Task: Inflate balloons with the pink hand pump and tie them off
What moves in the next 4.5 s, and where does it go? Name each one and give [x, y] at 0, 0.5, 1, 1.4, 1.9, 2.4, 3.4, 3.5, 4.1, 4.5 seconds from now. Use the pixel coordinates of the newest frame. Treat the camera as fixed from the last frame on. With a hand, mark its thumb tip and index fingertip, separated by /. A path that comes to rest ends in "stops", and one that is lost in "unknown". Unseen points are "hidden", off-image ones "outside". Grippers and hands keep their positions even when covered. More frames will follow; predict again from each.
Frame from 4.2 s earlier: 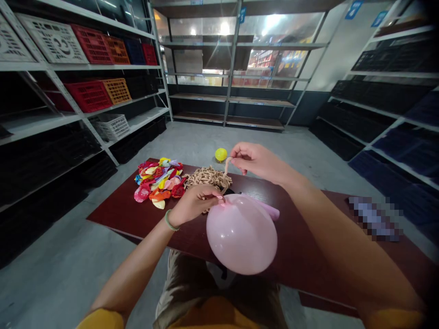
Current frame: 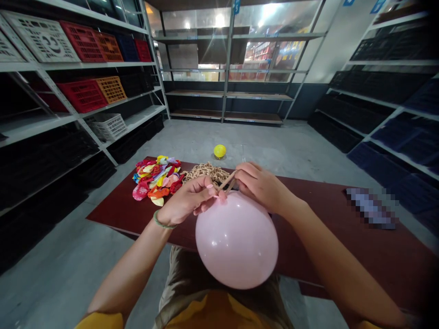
pink balloon: [237, 239] [254, 225] [227, 209] [223, 212] [220, 204] [227, 209] [218, 214] [218, 221] [235, 219] [232, 207]
short piece of beige string: [227, 181] [229, 179] [215, 192] [212, 194] [230, 192] [242, 196] [229, 192] [228, 193] [229, 184] [224, 185]
left hand: [218, 190]/[210, 196] [219, 180]/[215, 184] [213, 207]/[216, 208] [206, 200]/[208, 204] [220, 186]/[219, 191] [241, 193]/[237, 198] [224, 185]/[219, 190] [223, 185]/[218, 190] [224, 187]/[226, 190] [222, 192]/[227, 186]
right hand: [239, 182]/[232, 184] [246, 170]/[240, 175] [217, 181]/[212, 185] [218, 184]/[216, 186] [242, 196]/[240, 198] [242, 199]/[241, 185] [235, 196]/[231, 194] [235, 196]/[232, 198] [236, 174]/[238, 183] [228, 174]/[232, 182]

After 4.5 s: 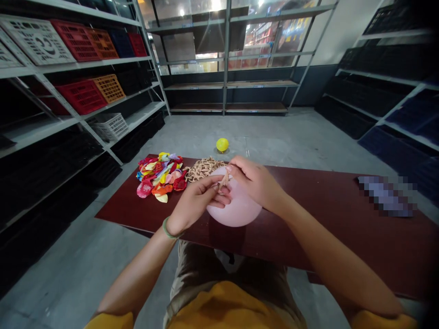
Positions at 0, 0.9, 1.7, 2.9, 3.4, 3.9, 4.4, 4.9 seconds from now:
pink balloon: [235, 201] [228, 211] [229, 211] [226, 212] stops
short piece of beige string: [225, 179] [214, 185] [216, 181] [215, 195] [207, 190] [210, 198] [208, 196] [208, 194]
left hand: [223, 187]/[229, 180] [220, 191]/[217, 203] [211, 183]/[216, 191] [217, 198]/[210, 193] [207, 188]/[207, 185] [210, 188]/[206, 189] [209, 186]/[206, 189] [207, 184]/[203, 187]
right hand: [229, 167]/[234, 176] [212, 175]/[217, 183] [220, 182]/[227, 187] [220, 191]/[217, 193] [212, 190]/[212, 194] [214, 187]/[209, 191] [220, 188]/[219, 194] [225, 189]/[223, 196]

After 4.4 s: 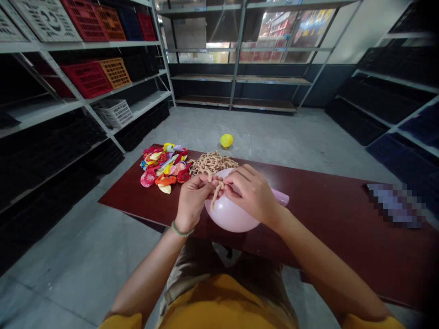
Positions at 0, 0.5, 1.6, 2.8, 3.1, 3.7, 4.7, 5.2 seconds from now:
pink balloon: [232, 207] [232, 206] [227, 155] [238, 164] [243, 138] [266, 142] [264, 136] hidden
short piece of beige string: [217, 190] [216, 188] [230, 184] [227, 183] [222, 173] [240, 174] hidden hidden
left hand: [219, 180]/[214, 183] [216, 178]/[211, 181] [226, 184]/[224, 188] [222, 180]/[217, 184] [219, 173]/[215, 176] [245, 176]/[243, 173] [213, 160]/[213, 158] [169, 176]/[171, 173]
right hand: [229, 183]/[229, 189] [235, 185]/[233, 192] [241, 180]/[238, 195] [240, 188]/[237, 190] [245, 176]/[246, 174] [286, 162]/[295, 147] [262, 136]/[266, 132] [193, 165]/[188, 161]

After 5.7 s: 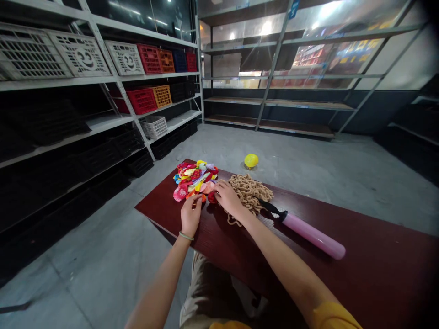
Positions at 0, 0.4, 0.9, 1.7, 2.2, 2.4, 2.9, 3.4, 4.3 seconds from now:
red balloon: [212, 196] [232, 192] [257, 206] [261, 204] [231, 187] [229, 188] [234, 192] [216, 184] [221, 166]
pink hand pump: [307, 232] [307, 232] [307, 232] [298, 225] [294, 245] [278, 242] [270, 239] [271, 246] [271, 252]
left hand: [201, 199]/[202, 195] [212, 200]/[215, 199] [264, 219]/[263, 216] [262, 201]/[266, 204] [230, 185]/[232, 177] [229, 185]/[233, 179] [240, 190]/[244, 190] [224, 178]/[228, 185] [231, 178]/[232, 186]
right hand: [216, 193]/[212, 192] [235, 186]/[233, 186] [260, 202]/[262, 202] [307, 239]/[299, 219] [304, 260]/[297, 228] [287, 256]/[278, 226] [278, 254]/[272, 225] [281, 261]/[275, 233] [279, 271]/[274, 244]

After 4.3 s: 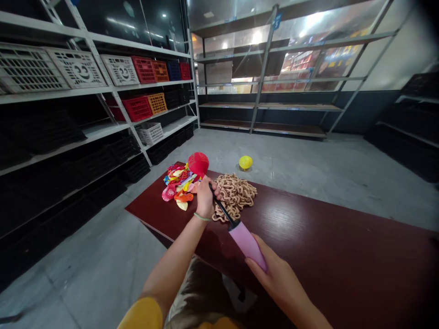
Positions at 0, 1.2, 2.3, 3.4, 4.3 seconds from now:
red balloon: [198, 164] [189, 164] [206, 175] [211, 175] [202, 171]
pink hand pump: [245, 241] [240, 238] [245, 231] [245, 240] [238, 238]
left hand: [209, 175]/[211, 182] [207, 175]/[208, 182] [218, 188]/[220, 195] [218, 189]/[221, 197] [213, 189]/[216, 197]
right hand: [251, 258]/[250, 235] [245, 249]/[243, 232] [252, 244]/[256, 225] [252, 257]/[254, 234] [244, 255]/[245, 231]

